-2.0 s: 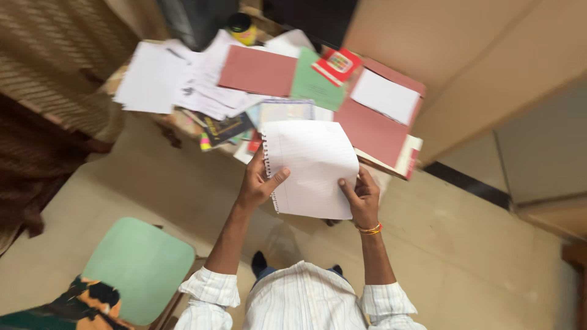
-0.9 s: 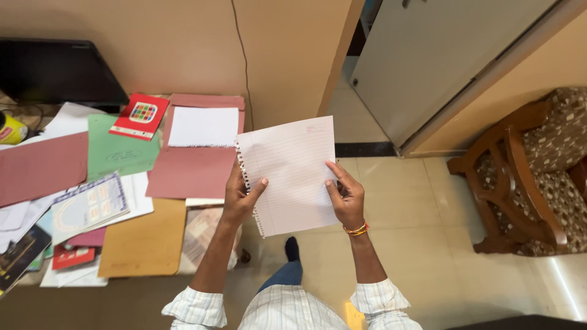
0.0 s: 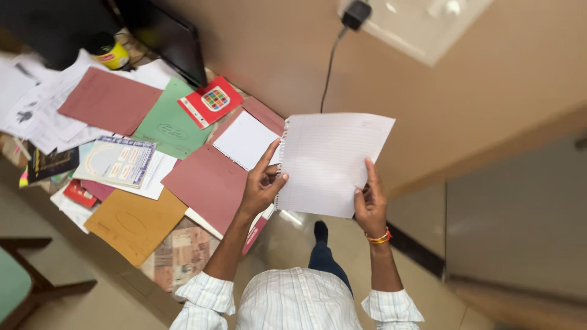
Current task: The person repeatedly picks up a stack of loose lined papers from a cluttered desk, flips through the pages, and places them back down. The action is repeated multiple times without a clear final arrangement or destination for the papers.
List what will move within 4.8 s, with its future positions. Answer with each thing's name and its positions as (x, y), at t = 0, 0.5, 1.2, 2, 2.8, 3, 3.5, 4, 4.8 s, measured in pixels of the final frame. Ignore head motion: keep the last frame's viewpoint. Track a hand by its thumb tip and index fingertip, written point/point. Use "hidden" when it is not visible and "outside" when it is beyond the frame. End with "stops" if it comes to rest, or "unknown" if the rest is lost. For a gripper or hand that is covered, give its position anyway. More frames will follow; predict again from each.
white lined notebook sheet: (330, 164) (292, 137) (266, 135) (266, 138) (225, 95) stops
left hand: (287, 178)/(275, 140) (277, 147)/(255, 131) (261, 146)/(240, 132) (269, 153)/(257, 140) (254, 145)/(237, 141) (233, 169)/(214, 155) (97, 275)/(79, 235) outside outside
right hand: (358, 190)/(370, 161) (337, 130)/(327, 105) (292, 120)/(276, 110) (286, 124)/(269, 115) (266, 108)/(261, 105) (265, 91)/(248, 94) (203, 105)/(174, 103) (55, 150)/(20, 148) outside

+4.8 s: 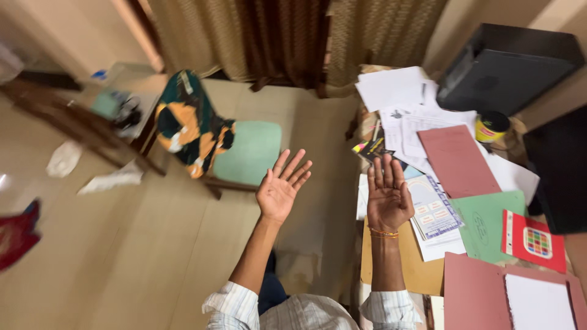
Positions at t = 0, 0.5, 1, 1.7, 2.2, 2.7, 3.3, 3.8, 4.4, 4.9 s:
white lined notebook sheet: (392, 89) (392, 89) (392, 89) (392, 89) (384, 103) (381, 108) (370, 109) (375, 105) (390, 164) (388, 238)
left hand: (268, 168)/(289, 149) (297, 70)/(317, 65) (336, 7)/(352, 10) (380, 2)/(389, 11) (379, 36)/(384, 34) (375, 42)/(384, 38) (370, 28)/(389, 26) (381, 7)/(402, 5) (375, 59)/(407, 54) (381, 139)/(424, 138)
right hand: (407, 183)/(396, 161) (399, 94)/(395, 79) (423, 34)/(423, 27) (432, 21)/(434, 22) (399, 52)/(407, 56) (390, 56)/(400, 61) (390, 56)/(388, 65) (390, 32)/(401, 40) (374, 100)/(404, 105) (373, 179)/(407, 192)

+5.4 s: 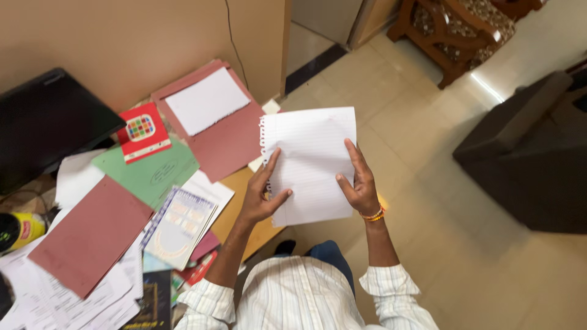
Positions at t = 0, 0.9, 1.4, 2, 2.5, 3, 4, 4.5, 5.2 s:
white lined notebook sheet: (310, 166) (365, 40) (297, 6) (222, 2) (208, 58) (205, 71) (205, 78) (187, 61) (187, 61)
left hand: (291, 193)/(277, 150) (357, 68)/(335, 39) (306, 40)/(275, 20) (252, 31)/(216, 28) (230, 75)/(203, 82) (223, 84)/(195, 93) (234, 90)/(221, 94) (215, 88)/(209, 101) (253, 111)/(223, 118)
right hand: (338, 176)/(348, 142) (383, 39)/(381, 5) outside outside (200, 43)/(182, 45) (203, 60)/(182, 59) (200, 62)/(192, 66) (188, 55)/(185, 62) (171, 35)/(161, 54)

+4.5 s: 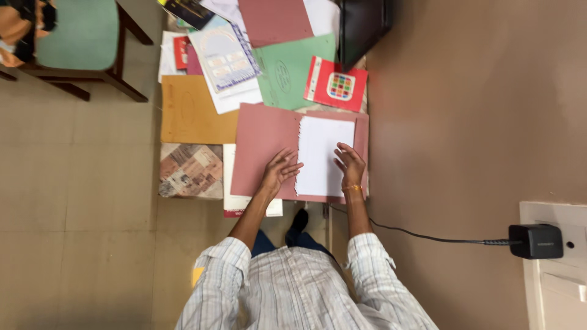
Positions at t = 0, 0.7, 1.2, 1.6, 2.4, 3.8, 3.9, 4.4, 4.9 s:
left hand: (287, 157)/(288, 148) (134, 144)/(159, 116) outside/(4, 26) outside outside outside outside outside outside
right hand: (345, 151)/(341, 145) (293, 116)/(275, 96) (190, 49)/(176, 22) outside outside outside outside outside outside

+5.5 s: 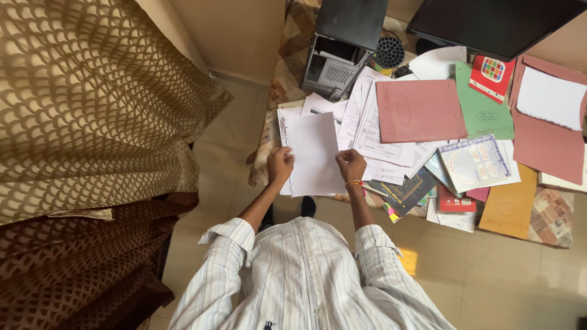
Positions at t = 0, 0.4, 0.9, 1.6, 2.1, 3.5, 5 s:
left hand: (295, 153)/(292, 148) (321, 153)/(321, 153) (323, 152)/(322, 153) (320, 152)/(314, 149) (317, 144)/(313, 146) (328, 147)/(321, 148) (314, 146)/(311, 147)
right hand: (338, 153)/(341, 153) (325, 155)/(325, 154) (328, 157)/(325, 151) (327, 158)/(327, 149) (330, 151)/(332, 145) (316, 157)/(315, 145) (321, 155)/(321, 146)

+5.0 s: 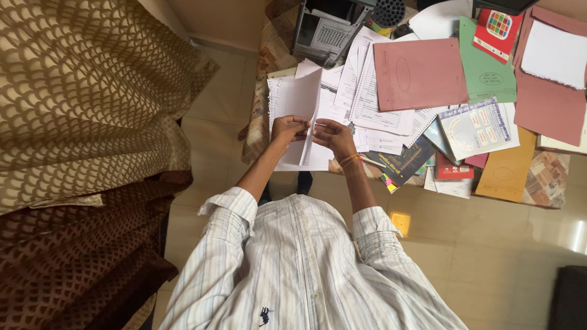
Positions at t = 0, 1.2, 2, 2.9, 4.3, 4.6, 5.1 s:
white lined notebook sheet: (305, 122) (310, 121) (440, 157) outside outside outside outside
left hand: (310, 123)/(306, 123) (292, 124)/(275, 97) (400, 168)/(417, 132) outside outside outside outside
right hand: (317, 133)/(316, 122) (332, 131)/(331, 123) (451, 186)/(489, 162) outside outside outside outside

